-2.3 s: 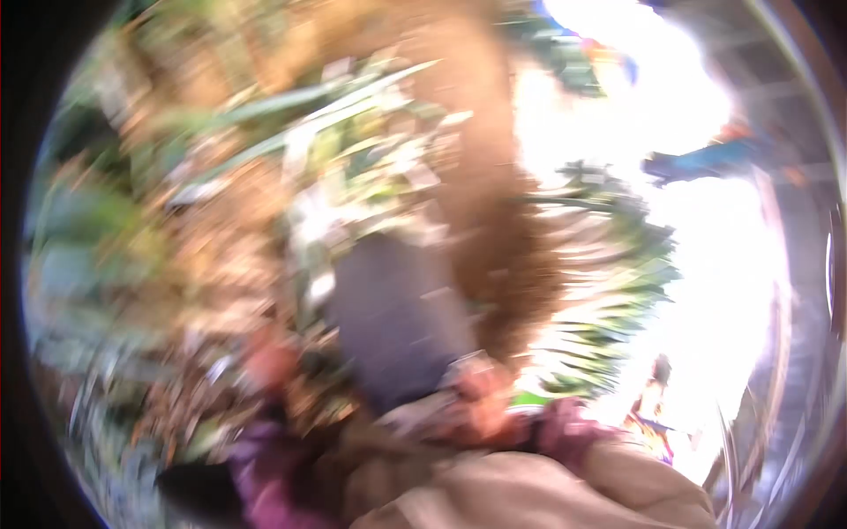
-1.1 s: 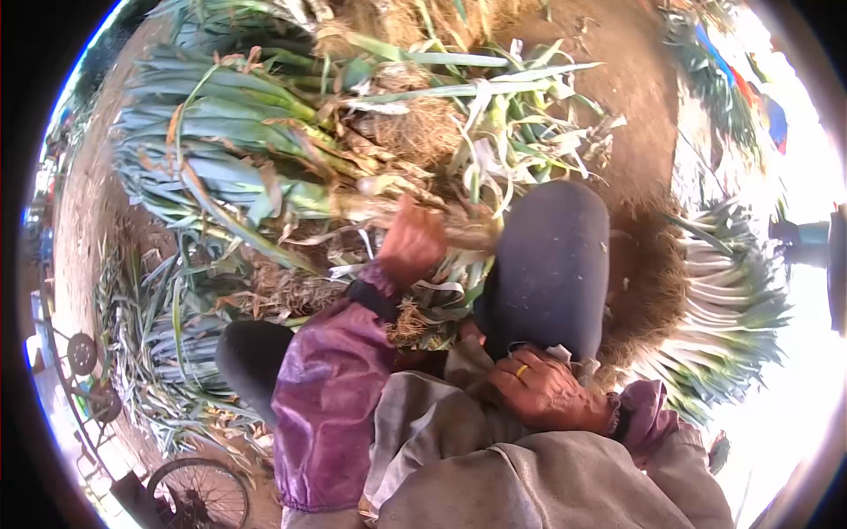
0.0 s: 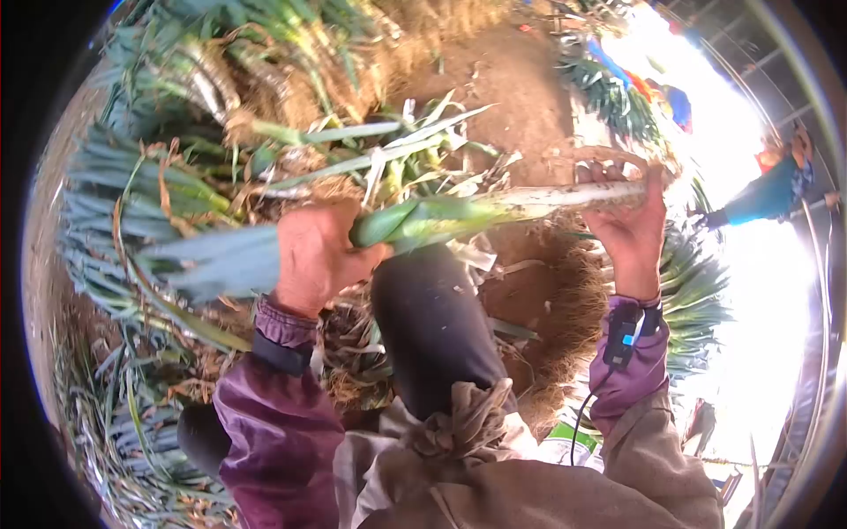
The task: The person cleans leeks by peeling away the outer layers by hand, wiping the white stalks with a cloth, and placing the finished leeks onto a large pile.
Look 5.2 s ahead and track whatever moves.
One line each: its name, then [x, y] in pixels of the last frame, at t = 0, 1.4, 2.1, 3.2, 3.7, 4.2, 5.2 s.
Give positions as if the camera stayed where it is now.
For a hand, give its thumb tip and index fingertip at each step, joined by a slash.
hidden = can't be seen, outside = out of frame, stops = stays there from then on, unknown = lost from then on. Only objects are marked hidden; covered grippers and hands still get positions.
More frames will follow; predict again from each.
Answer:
long leek with green leaves: [423, 221] [401, 157] [438, 306] [291, 369] [329, 296] [246, 249] [241, 278]
left hand: [384, 249]/[360, 225] [292, 279]/[246, 254] [386, 379]/[364, 323] [307, 435]/[275, 411] [298, 376]/[270, 358] [249, 331]/[231, 334] [236, 339]/[227, 340]
right hand: [657, 166]/[605, 167] [521, 237]/[440, 235] [485, 299]/[453, 305] [327, 333]/[296, 339] [377, 267]/[345, 286] [395, 309]/[379, 352] [547, 166]/[550, 162]

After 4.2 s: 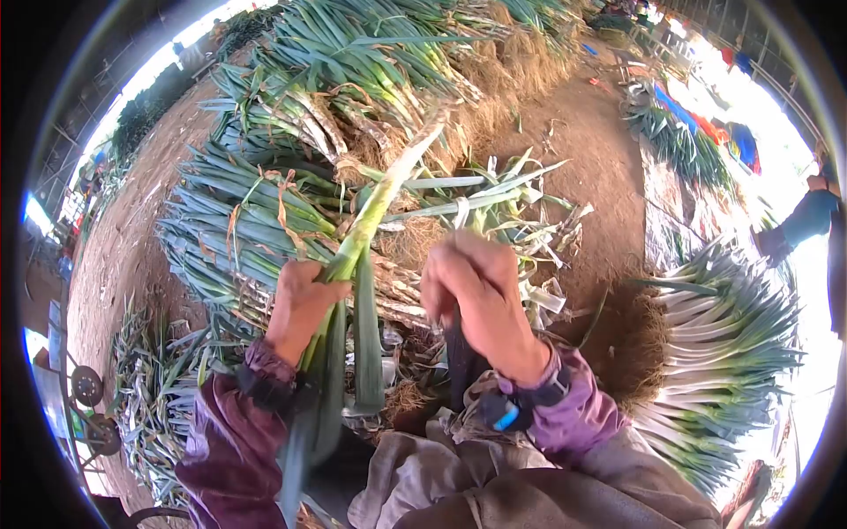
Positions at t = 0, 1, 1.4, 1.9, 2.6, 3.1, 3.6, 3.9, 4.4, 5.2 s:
long leek with green leaves: [357, 238] [348, 262] [478, 269] [437, 320] [446, 330] [449, 336] [465, 359] [472, 363] [452, 374] [375, 369]
left hand: [348, 290]/[333, 293] [334, 302]/[327, 304] [408, 331]/[412, 299] [409, 347]/[392, 339] [419, 357]/[413, 335] [418, 353]/[412, 339] [432, 388]/[414, 371] [451, 392]/[435, 383] [400, 420]/[376, 393] [334, 423]/[314, 405]
right hand: [437, 248]/[428, 284] [576, 199]/[581, 197] [448, 323]/[444, 294] [465, 322]/[464, 297] [476, 329]/[474, 318] [476, 322]/[476, 312] [480, 289]/[488, 295] [544, 227]/[536, 230] [685, 152]/[680, 152] [496, 205]/[491, 193]

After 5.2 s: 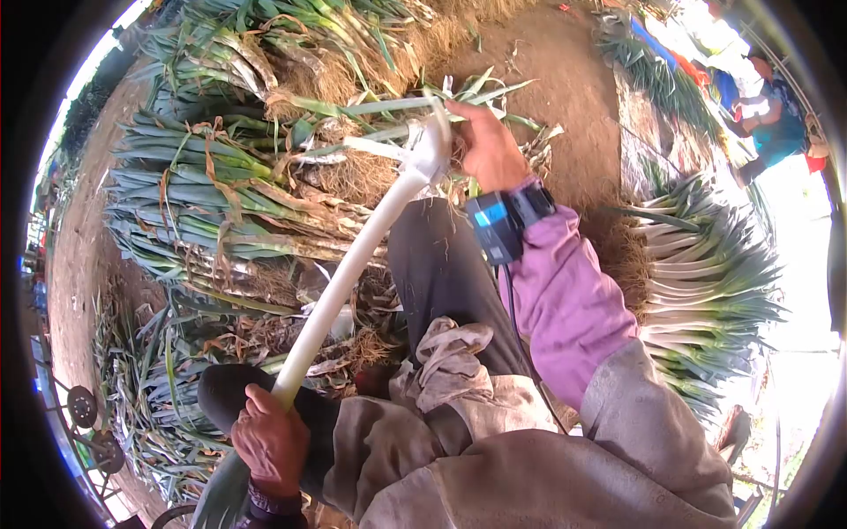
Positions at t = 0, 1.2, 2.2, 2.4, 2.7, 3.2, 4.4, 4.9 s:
long leek with green leaves: [311, 337] [309, 357] [318, 344] [324, 333] [327, 327] [330, 333] [315, 354] [263, 404]
left hand: [281, 403]/[254, 387] [327, 431]/[311, 432] [326, 404]/[308, 403] [329, 400]/[310, 397] [333, 398]/[315, 397] [338, 423]/[329, 425] [314, 435]/[301, 414] [267, 417]/[247, 406]
right hand: [446, 119]/[441, 106] [339, 300]/[353, 311] [352, 286]/[364, 300] [355, 285]/[366, 297] [358, 281]/[368, 288] [518, 127]/[496, 119] [429, 90]/[437, 89] [369, 225]/[299, 161]

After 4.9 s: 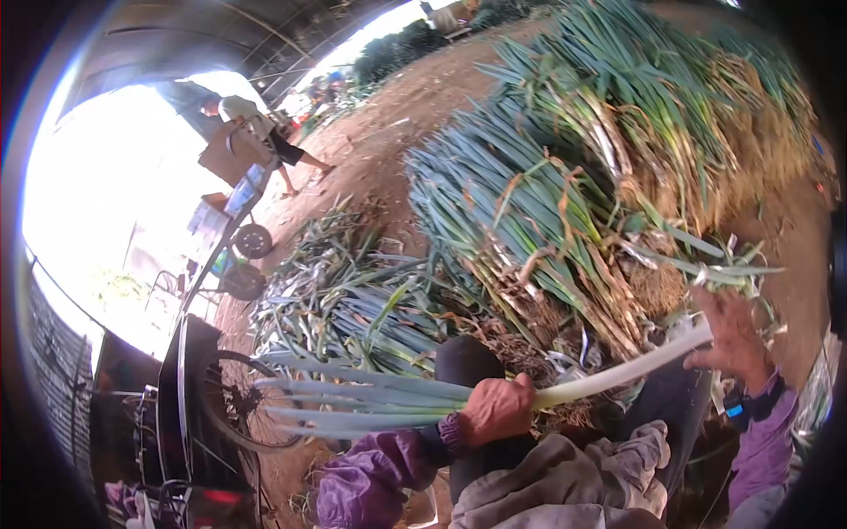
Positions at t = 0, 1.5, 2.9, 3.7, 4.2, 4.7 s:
long leek with green leaves: [556, 394] [583, 428] [642, 392] hidden hidden hidden
left hand: [526, 403]/[518, 386] [642, 462]/[662, 433] [649, 444]/[668, 417] [688, 365]/[700, 340] [609, 374]/[620, 349] [587, 435]/[602, 422]
right hand: [699, 336]/[702, 281] [760, 367]/[765, 358] [728, 419]/[729, 426] unknown

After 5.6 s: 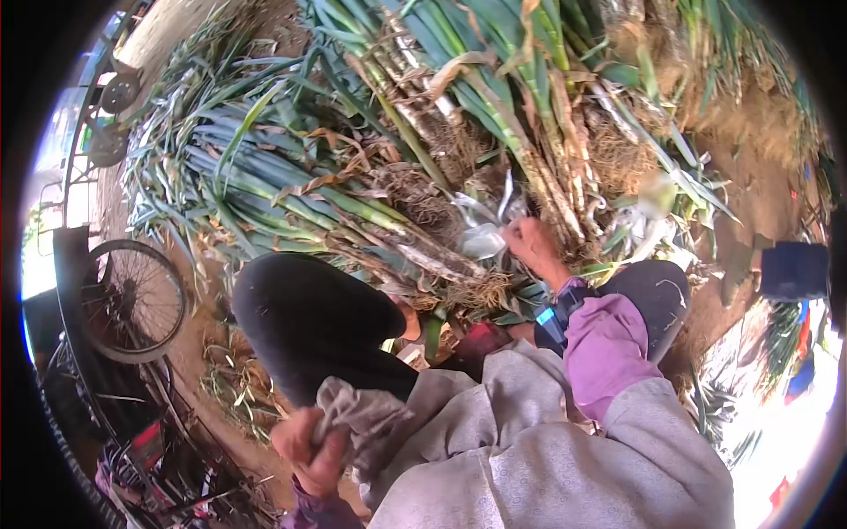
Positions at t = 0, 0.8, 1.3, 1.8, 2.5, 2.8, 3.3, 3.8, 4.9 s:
leek with dirty stalk and yellowed leaf: [351, 205] [330, 203] [308, 222] [445, 381] [205, 70] [320, 179] [296, 181] [270, 185] [325, 201]
left hand: [343, 431]/[325, 420] [369, 449]/[355, 435] [326, 409]/[308, 371] [393, 269]/[464, 231] [347, 325]/[360, 187] [453, 274]/[458, 270] [448, 262]/[466, 264] [447, 259]/[455, 262] [359, 450]/[354, 423]
right hand: [500, 233]/[510, 233] [487, 238]/[499, 226] [544, 273]/[559, 241] [737, 442]/[768, 434] [620, 328]/[657, 303] [517, 257]/[519, 234] [465, 302]/[480, 284] [448, 307]/[465, 285] [509, 281]/[528, 265]

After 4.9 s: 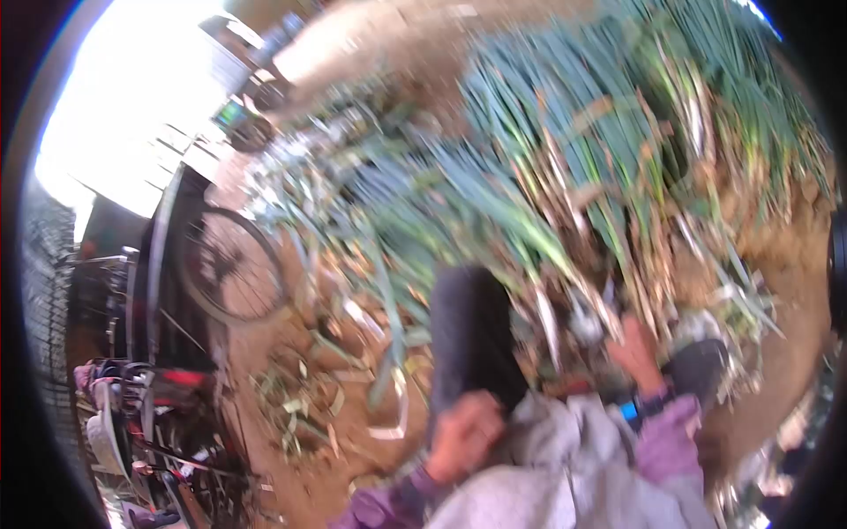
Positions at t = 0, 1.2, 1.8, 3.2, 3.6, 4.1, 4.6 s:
leek with dirty stalk and yellowed leaf: [543, 241] [548, 235] [559, 239] [542, 274] [575, 308] [616, 311] [620, 294]
left hand: [494, 424]/[498, 401] [460, 475]/[470, 454] [476, 445]/[517, 402] [612, 283]/[608, 247] [620, 322]/[612, 307] [612, 329]/[617, 308] [599, 305]/[597, 297]
right hand: [610, 341]/[624, 331] [624, 341]/[633, 336] [631, 339]/[643, 336] [714, 310]/[711, 311] [681, 304]/[679, 309] [630, 330]/[608, 324] [645, 339]/[636, 341]

